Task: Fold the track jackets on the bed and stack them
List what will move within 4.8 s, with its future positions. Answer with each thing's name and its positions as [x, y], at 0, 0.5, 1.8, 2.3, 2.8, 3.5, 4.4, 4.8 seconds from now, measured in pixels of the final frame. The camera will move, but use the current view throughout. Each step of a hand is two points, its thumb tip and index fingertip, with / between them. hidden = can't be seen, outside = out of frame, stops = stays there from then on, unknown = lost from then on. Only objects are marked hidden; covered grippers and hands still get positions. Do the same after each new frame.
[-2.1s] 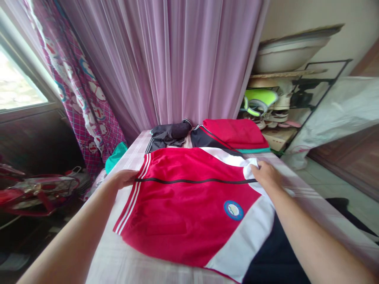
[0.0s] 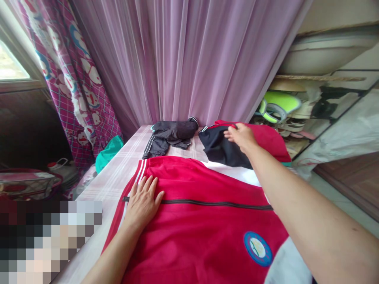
red, white and navy track jacket: [213, 221] [211, 221] [214, 220] [214, 220] [214, 220] [213, 233] [217, 251] [218, 241]
left hand: [161, 192]/[157, 179] [162, 191]/[158, 178] [159, 188]/[150, 173] [218, 266]/[213, 236] [180, 244]/[180, 225] [117, 235]/[117, 226] [109, 234]/[103, 227] [140, 235]/[141, 214]
right hand: [227, 129]/[226, 130] [226, 149]/[225, 140] [228, 218]/[222, 198] [243, 217]/[241, 200] [243, 246]/[235, 233] outside outside [248, 243]/[249, 221]

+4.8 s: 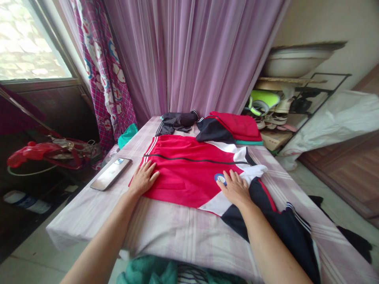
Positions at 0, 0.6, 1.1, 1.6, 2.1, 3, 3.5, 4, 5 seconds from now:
left hand: [156, 172]/[155, 164] [159, 174]/[161, 169] [162, 173]/[163, 170] [171, 170]/[170, 164] [143, 168]/[145, 167] [143, 170]/[140, 173] [145, 169]/[140, 172] [141, 169]/[137, 168] [183, 183]/[184, 172]
right hand: [219, 179]/[223, 171] [249, 167]/[258, 166] [258, 168]/[259, 167] [205, 177]/[206, 167] [211, 175]/[213, 167] [213, 175]/[213, 168] [213, 175]/[214, 168] [213, 175]/[213, 168] [197, 146]/[194, 147]

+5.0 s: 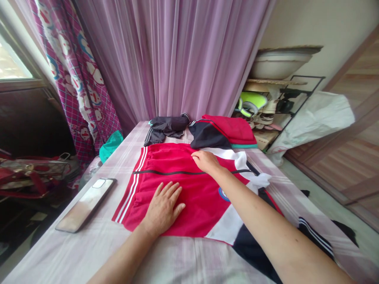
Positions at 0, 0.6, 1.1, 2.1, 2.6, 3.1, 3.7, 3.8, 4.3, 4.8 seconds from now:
red, white and navy track jacket: [200, 186] [201, 183] [197, 180] [195, 180] [199, 182] stops
left hand: [183, 204]/[182, 188] [187, 210]/[188, 195] [187, 210]/[188, 195] [187, 212]/[187, 193] [185, 209]/[186, 193] [183, 210]/[186, 192] [185, 207]/[184, 190] [184, 206]/[183, 190] [175, 165]/[175, 167] [193, 142]/[189, 137]
right hand: [194, 156]/[190, 157] [179, 142]/[180, 141] [165, 145]/[167, 140] [205, 165]/[204, 158] [230, 155]/[230, 154] [230, 148]/[231, 150] [231, 179]/[229, 172] [233, 179]/[231, 172] [226, 165]/[224, 167] [226, 166]/[223, 167]

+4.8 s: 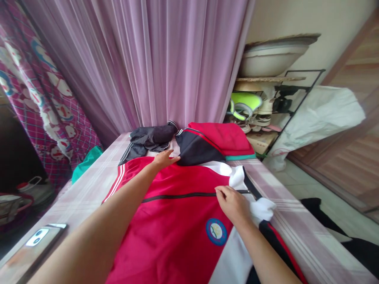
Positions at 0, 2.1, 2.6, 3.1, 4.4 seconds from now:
left hand: [178, 159]/[173, 151] [158, 161]/[158, 163] [158, 162]/[157, 165] [162, 155]/[162, 152] [169, 160]/[166, 158]

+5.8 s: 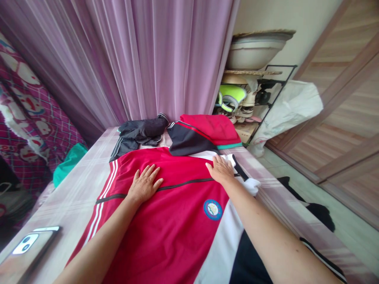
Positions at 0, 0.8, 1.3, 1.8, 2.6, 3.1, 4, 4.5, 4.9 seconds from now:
right hand: [208, 163]/[212, 156] [219, 150]/[219, 150] [214, 153]/[213, 146] [213, 187]/[208, 178] [229, 194]/[224, 187] [230, 195]/[224, 190] [241, 181]/[243, 181] [249, 181]/[245, 180] [249, 181]/[244, 179]

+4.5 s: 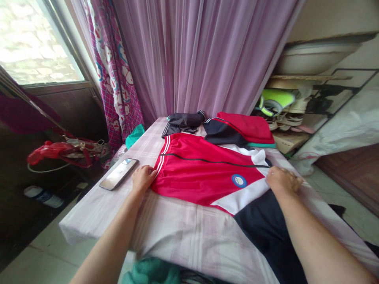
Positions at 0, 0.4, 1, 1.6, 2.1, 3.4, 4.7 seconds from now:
left hand: [156, 170]/[153, 170] [150, 171]/[147, 173] [186, 194]/[185, 194] [178, 197]/[179, 195] [182, 187]/[181, 189] [185, 180]/[184, 173] [184, 180]/[184, 175]
right hand: [273, 173]/[268, 173] [272, 173]/[268, 171] [222, 198]/[222, 199] [236, 213]/[228, 213] [220, 187]/[217, 188] [227, 184]/[229, 175] [229, 184]/[227, 177]

